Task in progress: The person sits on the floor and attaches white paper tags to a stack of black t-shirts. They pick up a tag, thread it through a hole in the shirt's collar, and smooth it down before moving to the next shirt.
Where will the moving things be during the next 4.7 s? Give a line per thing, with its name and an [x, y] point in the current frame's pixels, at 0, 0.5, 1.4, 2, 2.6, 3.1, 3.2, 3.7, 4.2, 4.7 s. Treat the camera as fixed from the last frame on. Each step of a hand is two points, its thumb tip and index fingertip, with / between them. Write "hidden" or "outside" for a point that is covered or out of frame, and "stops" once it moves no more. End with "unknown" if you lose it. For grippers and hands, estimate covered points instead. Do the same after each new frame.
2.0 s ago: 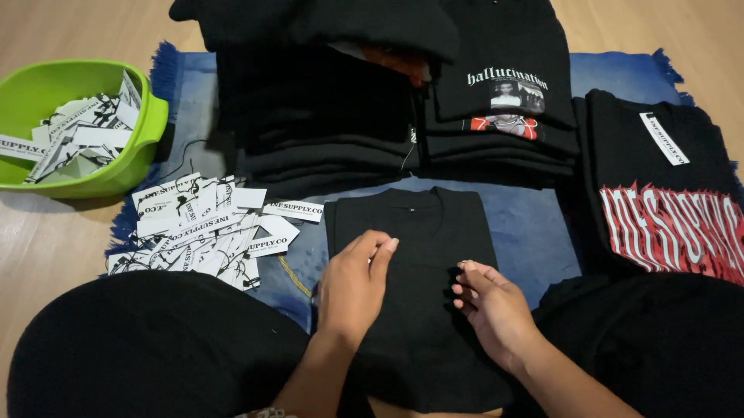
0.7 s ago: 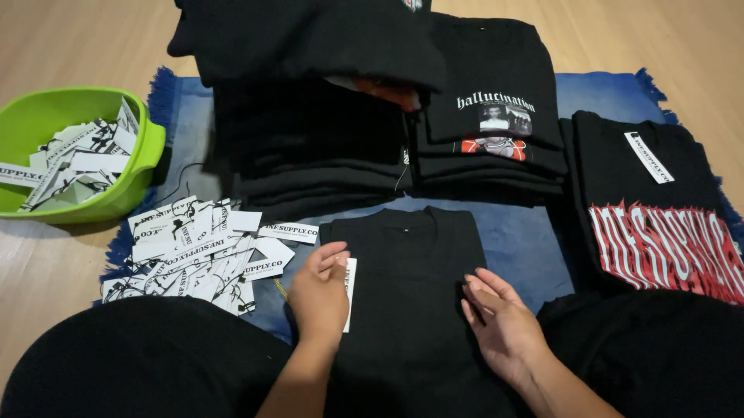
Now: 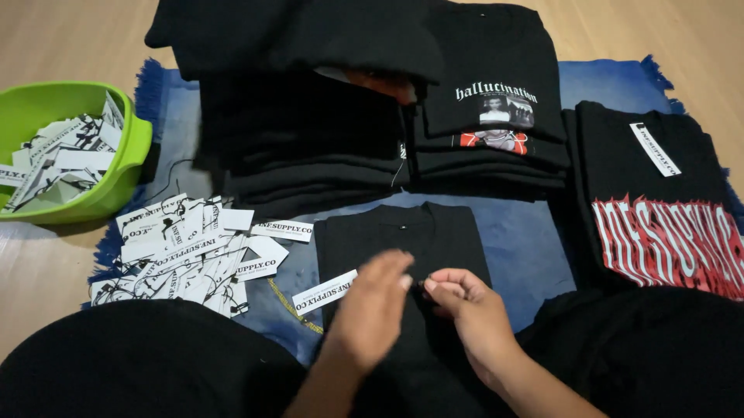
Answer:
white paper hang tag: [325, 293] [320, 291] [309, 292] [321, 280] [319, 283] [314, 296] [314, 296] [318, 294] [320, 293] [322, 289]
left hand: [405, 285]/[410, 261] [400, 277]/[401, 274] [375, 261]/[376, 260] [403, 223]/[399, 227] [399, 224]/[396, 230] [398, 244]/[397, 251] [396, 247]/[396, 254] [397, 260]/[396, 265] [405, 257]/[407, 262] [408, 261]/[410, 263]
right hand: [434, 287]/[427, 281] [421, 274]/[416, 263] [408, 234]/[412, 229] [412, 225]/[411, 222] [410, 224]/[416, 223] [418, 242]/[418, 235] [411, 241]/[415, 239] [414, 267]/[416, 265] [420, 266]/[422, 263] [424, 265]/[422, 262]

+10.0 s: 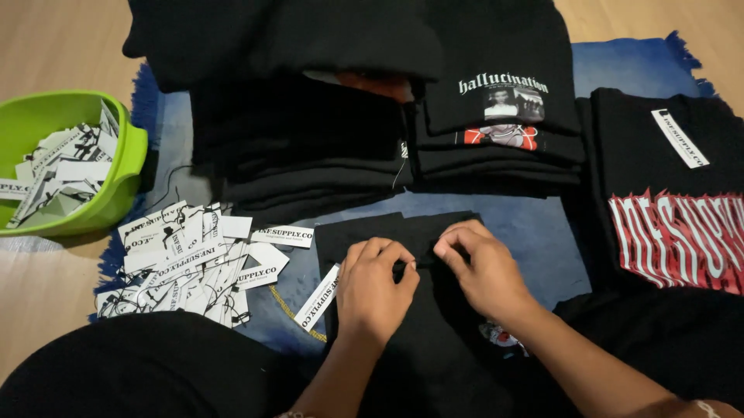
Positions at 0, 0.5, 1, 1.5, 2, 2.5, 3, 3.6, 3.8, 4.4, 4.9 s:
white paper hang tag: [319, 297] [353, 286] [388, 275] [389, 282] [389, 282] [389, 282] [386, 285] [396, 287] [397, 292] [402, 290] [396, 276]
left hand: [410, 268]/[410, 272] [403, 257]/[402, 257] [393, 276]/[366, 244] [373, 277]/[346, 242] [409, 316]/[354, 266] [406, 330]/[357, 269] [401, 335]/[364, 284] [397, 338]/[380, 268] [412, 341]/[388, 264] [417, 329]/[397, 270] [401, 298]/[394, 265]
right hand: [438, 251]/[442, 254] [526, 228]/[523, 222] [439, 296]/[440, 248] [432, 300]/[438, 242] [441, 318]/[446, 264] [447, 323]/[448, 271] [447, 323]/[447, 272] [448, 323]/[446, 269] [447, 329]/[439, 263] [429, 327]/[429, 271] [430, 326]/[426, 248]

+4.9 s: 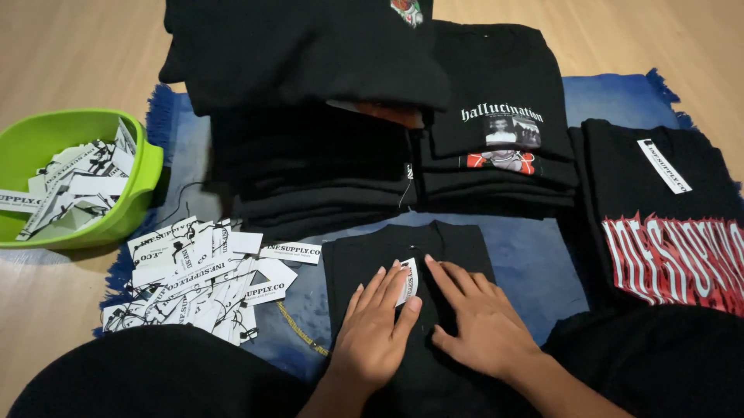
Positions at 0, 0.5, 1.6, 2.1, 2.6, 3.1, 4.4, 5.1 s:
white paper hang tag: [407, 286] [406, 284] [401, 284] [393, 272] [395, 277] [411, 280] [415, 257] [410, 261]
left hand: [414, 306]/[405, 275] [413, 302]/[402, 272] [341, 196]/[341, 211] [395, 280]/[399, 245] [386, 318]/[397, 257] [416, 318]/[408, 254] [407, 261]/[417, 251] [398, 263]/[411, 254]
right hand: [439, 335]/[434, 259] [430, 339]/[440, 253] [439, 333]/[431, 286] [445, 318]/[426, 291] [438, 302]/[426, 260] [445, 294]/[434, 261] [455, 284]/[428, 265] [419, 299]/[424, 289]

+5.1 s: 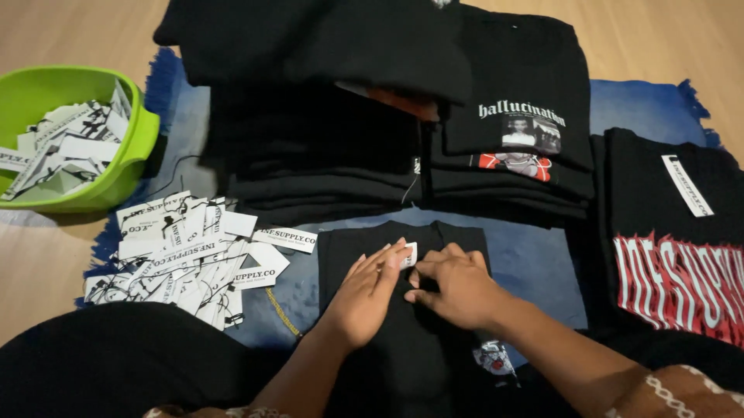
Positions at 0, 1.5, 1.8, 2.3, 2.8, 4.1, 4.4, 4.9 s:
white paper hang tag: [407, 259] [406, 256] [408, 258] [410, 272] stops
left hand: [394, 262]/[409, 252] [393, 254]/[412, 248] [396, 259]/[410, 249] [417, 291]/[412, 256] [416, 289]/[413, 256] [368, 268]/[351, 230] [408, 293]/[398, 256] [421, 312]/[407, 259]
right hand: [413, 298]/[419, 289] [412, 309]/[420, 254] [413, 310]/[416, 267] [420, 298]/[417, 285] [420, 301]/[418, 291] [451, 290]/[451, 253] [451, 311]/[428, 269] [448, 310]/[426, 267]

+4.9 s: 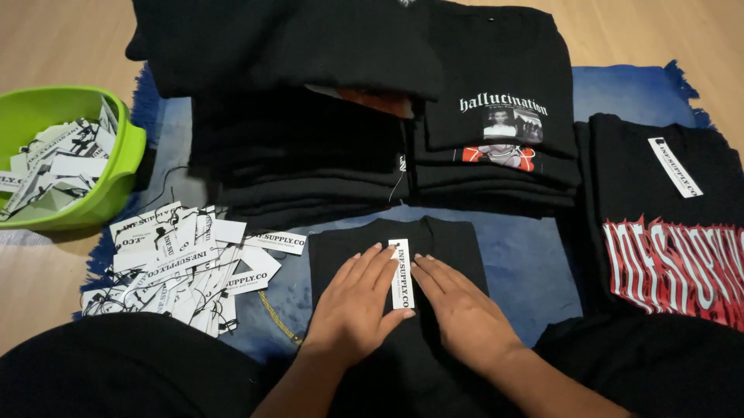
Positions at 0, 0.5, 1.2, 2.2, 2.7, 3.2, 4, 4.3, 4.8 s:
left hand: [410, 310]/[394, 258] [396, 290]/[394, 260] [393, 286]/[395, 260] [398, 290]/[393, 259] [388, 282]/[395, 260] [390, 283]/[394, 261] [412, 310]/[393, 270] [382, 273]/[364, 237] [375, 267]/[359, 230]
right hand: [438, 307]/[415, 265] [449, 310]/[413, 265] [437, 310]/[404, 268] [440, 311]/[408, 267] [439, 317]/[413, 261] [434, 312]/[411, 256] [439, 311]/[433, 262] [440, 282]/[454, 241] [435, 267]/[441, 229]

